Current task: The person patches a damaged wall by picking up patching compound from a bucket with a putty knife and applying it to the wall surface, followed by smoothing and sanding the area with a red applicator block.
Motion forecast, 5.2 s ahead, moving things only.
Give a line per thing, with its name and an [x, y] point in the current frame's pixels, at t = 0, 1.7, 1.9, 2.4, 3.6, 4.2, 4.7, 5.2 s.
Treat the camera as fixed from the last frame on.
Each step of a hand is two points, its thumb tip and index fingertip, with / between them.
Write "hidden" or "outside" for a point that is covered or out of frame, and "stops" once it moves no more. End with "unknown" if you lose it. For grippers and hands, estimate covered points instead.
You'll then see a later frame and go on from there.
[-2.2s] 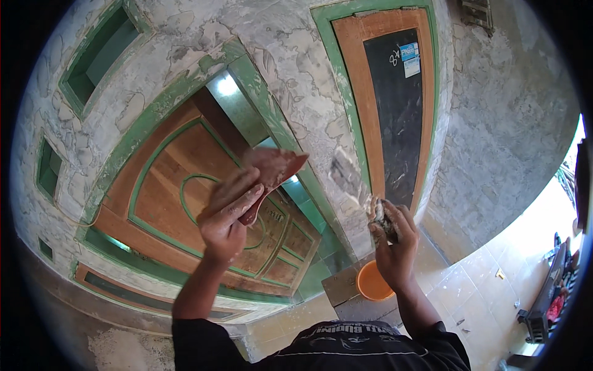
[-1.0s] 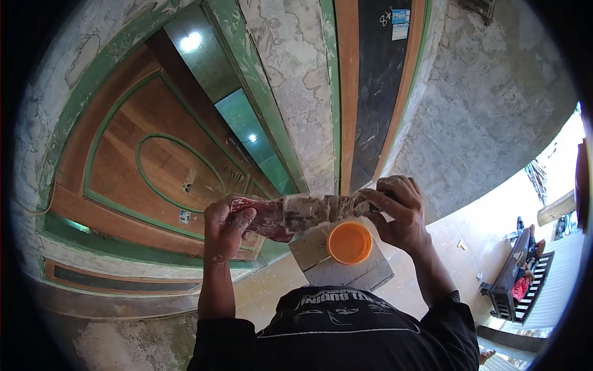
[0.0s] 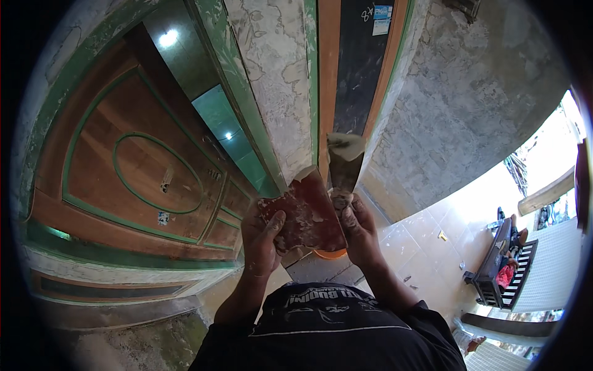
red plastic applicator: [305, 215] [322, 226] [306, 218] [288, 203] [319, 239] [317, 210] [312, 220] [319, 251]
metal putty knife: [343, 184] [344, 213] [331, 219] [349, 233] [359, 223] [365, 239] [365, 235] [346, 229]
left hand: [281, 210]/[283, 199] [307, 221]/[317, 212] [287, 214]/[301, 205] [268, 215]/[259, 204] [306, 221]/[311, 216] [298, 215]/[296, 208] [300, 238]/[311, 233] [301, 239]/[307, 233]
right hand: [345, 207]/[336, 196] [352, 214]/[335, 217] [352, 225]/[340, 235] [364, 249]/[365, 246] [373, 233]/[378, 232] [381, 253]/[381, 256] [380, 246]/[382, 249] [358, 241]/[364, 235]

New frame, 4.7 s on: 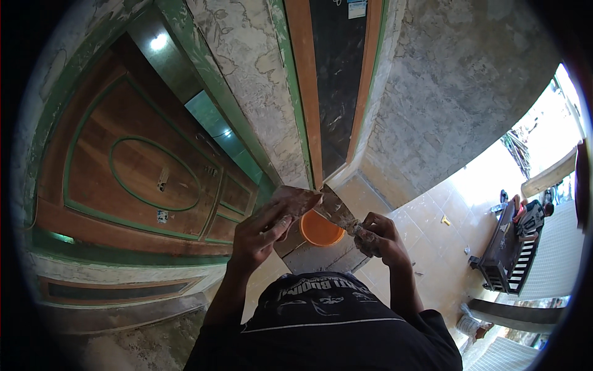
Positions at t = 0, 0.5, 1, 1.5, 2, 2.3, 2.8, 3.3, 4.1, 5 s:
red plastic applicator: [289, 205] [299, 236] [244, 213] [75, 132] hidden hidden hidden hidden [121, 39] [269, 177]
metal putty knife: [347, 219] [329, 214] [332, 208] [314, 205] [305, 197] [310, 191] [312, 187] [314, 179] [319, 158] [316, 148]
left hand: [279, 224]/[288, 219] [281, 225]/[287, 219] [217, 211]/[224, 201] [49, 160]/[55, 144] unknown
right hand: [362, 230]/[366, 233] [342, 226]/[348, 219] [350, 218]/[356, 217] [322, 215]/[322, 206] [318, 208]/[320, 199] [322, 203]/[325, 196] [326, 200]/[330, 194] [332, 199]/[336, 196] [334, 175]/[333, 175] [337, 165]/[336, 171]

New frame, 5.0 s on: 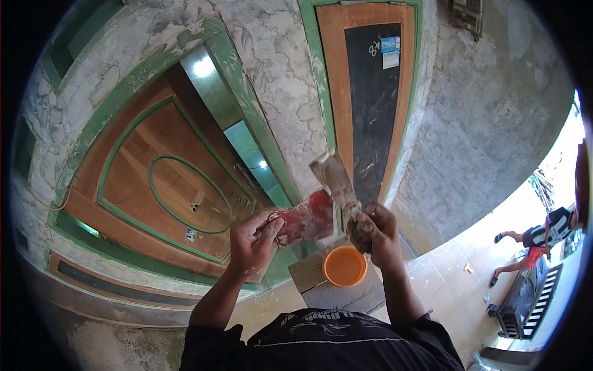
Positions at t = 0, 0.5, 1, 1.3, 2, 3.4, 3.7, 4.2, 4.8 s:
red plastic applicator: [302, 221] [298, 237] [290, 271] [278, 274] [310, 271] [319, 266] [324, 270] [319, 252] [373, 250]
metal putty knife: [347, 198] [362, 233] [353, 257] [347, 270] [349, 271] [357, 273] [356, 269] [330, 266] [408, 278]
left hand: [279, 219]/[282, 209] [275, 229]/[282, 223] [271, 260]/[277, 257] [259, 265]/[264, 262] [298, 264]/[299, 263] [308, 262]/[307, 261] [312, 268]/[311, 266] [309, 250]/[307, 249] [364, 237]/[366, 235]
right hand: [363, 216]/[361, 221] [374, 245]/[376, 240] [350, 272]/[350, 269] [349, 274]/[345, 273] [349, 279]/[350, 276] [358, 280]/[361, 274] [357, 276]/[359, 269] [337, 271]/[338, 270] [420, 295]/[407, 292]

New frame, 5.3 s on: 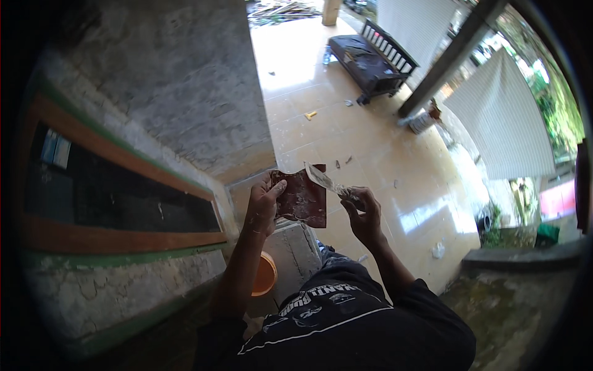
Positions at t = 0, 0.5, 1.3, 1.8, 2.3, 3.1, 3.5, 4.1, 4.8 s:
red plastic applicator: [302, 197] [310, 200] [296, 203] [275, 190] [288, 227] [199, 263] [207, 281] [207, 301] [218, 331]
metal putty knife: [335, 188] [366, 210] [345, 217] [337, 216] [327, 203] [271, 238] [246, 249] [240, 260] [227, 270]
left hand: [284, 182]/[287, 176] [294, 181]/[298, 175] [283, 185]/[286, 179] [262, 203]/[259, 190] [276, 233]/[274, 225] [189, 281]/[184, 267] [214, 301]/[205, 290] [216, 322]/[207, 311] [208, 346]/[205, 335]
right hand: [341, 204]/[347, 195] [375, 219]/[381, 219] [363, 217]/[358, 227] [357, 220]/[351, 230] [347, 211]/[344, 218] [295, 231]/[299, 235] [264, 237]/[272, 243] [253, 247]/[263, 250] [246, 256]/[241, 251]

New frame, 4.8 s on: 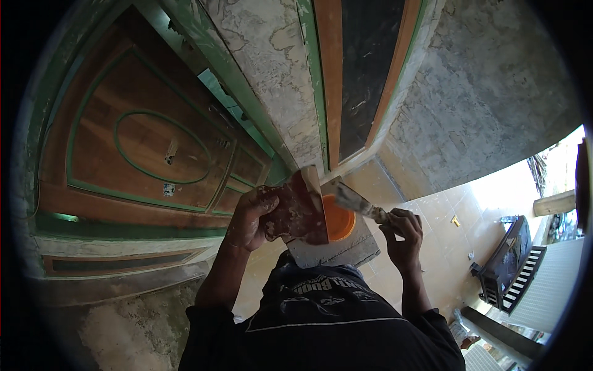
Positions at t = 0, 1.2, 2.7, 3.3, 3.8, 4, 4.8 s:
red plastic applicator: [298, 210] [308, 238] [299, 236] [293, 203] [301, 222] [292, 220] [293, 205]
metal putty knife: [364, 207] [352, 211] [346, 219] [345, 226] [353, 221] [348, 220] [341, 227]
left hand: [275, 200]/[286, 194] [286, 223]/[293, 214] [281, 217]/[291, 211] [276, 205]/[283, 197] [284, 209]/[292, 205] [277, 201]/[286, 196] [280, 198]/[286, 193]
right hand: [384, 224]/[390, 219] [367, 227]/[376, 217] [361, 239]/[369, 234] [364, 245]/[361, 252] [355, 237]/[365, 234] [359, 242]/[368, 238] [356, 241]/[350, 247]

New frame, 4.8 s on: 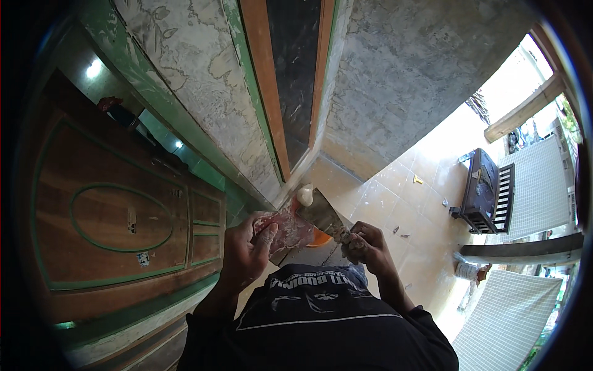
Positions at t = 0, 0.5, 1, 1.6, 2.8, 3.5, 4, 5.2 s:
red plastic applicator: [286, 225] [292, 237] [287, 212] [319, 193] [282, 213] [278, 195] [294, 217] [311, 234]
metal putty knife: [335, 227] [344, 219] [365, 225] [361, 216] [329, 223] [334, 198] [348, 188] [352, 210]
left hand: [271, 225]/[274, 217] [273, 221]/[276, 217] [265, 208]/[268, 201] [297, 221]/[314, 209] [281, 191]/[283, 163] [266, 212]/[259, 190] [274, 223]/[274, 211] [295, 243]/[295, 228]
right hand: [355, 233]/[350, 241] [350, 231]/[358, 226] [373, 238]/[381, 235] [379, 226]/[372, 231] [350, 217]/[342, 228] [360, 208]/[351, 215] [367, 206]/[360, 205] [378, 222]/[371, 225]

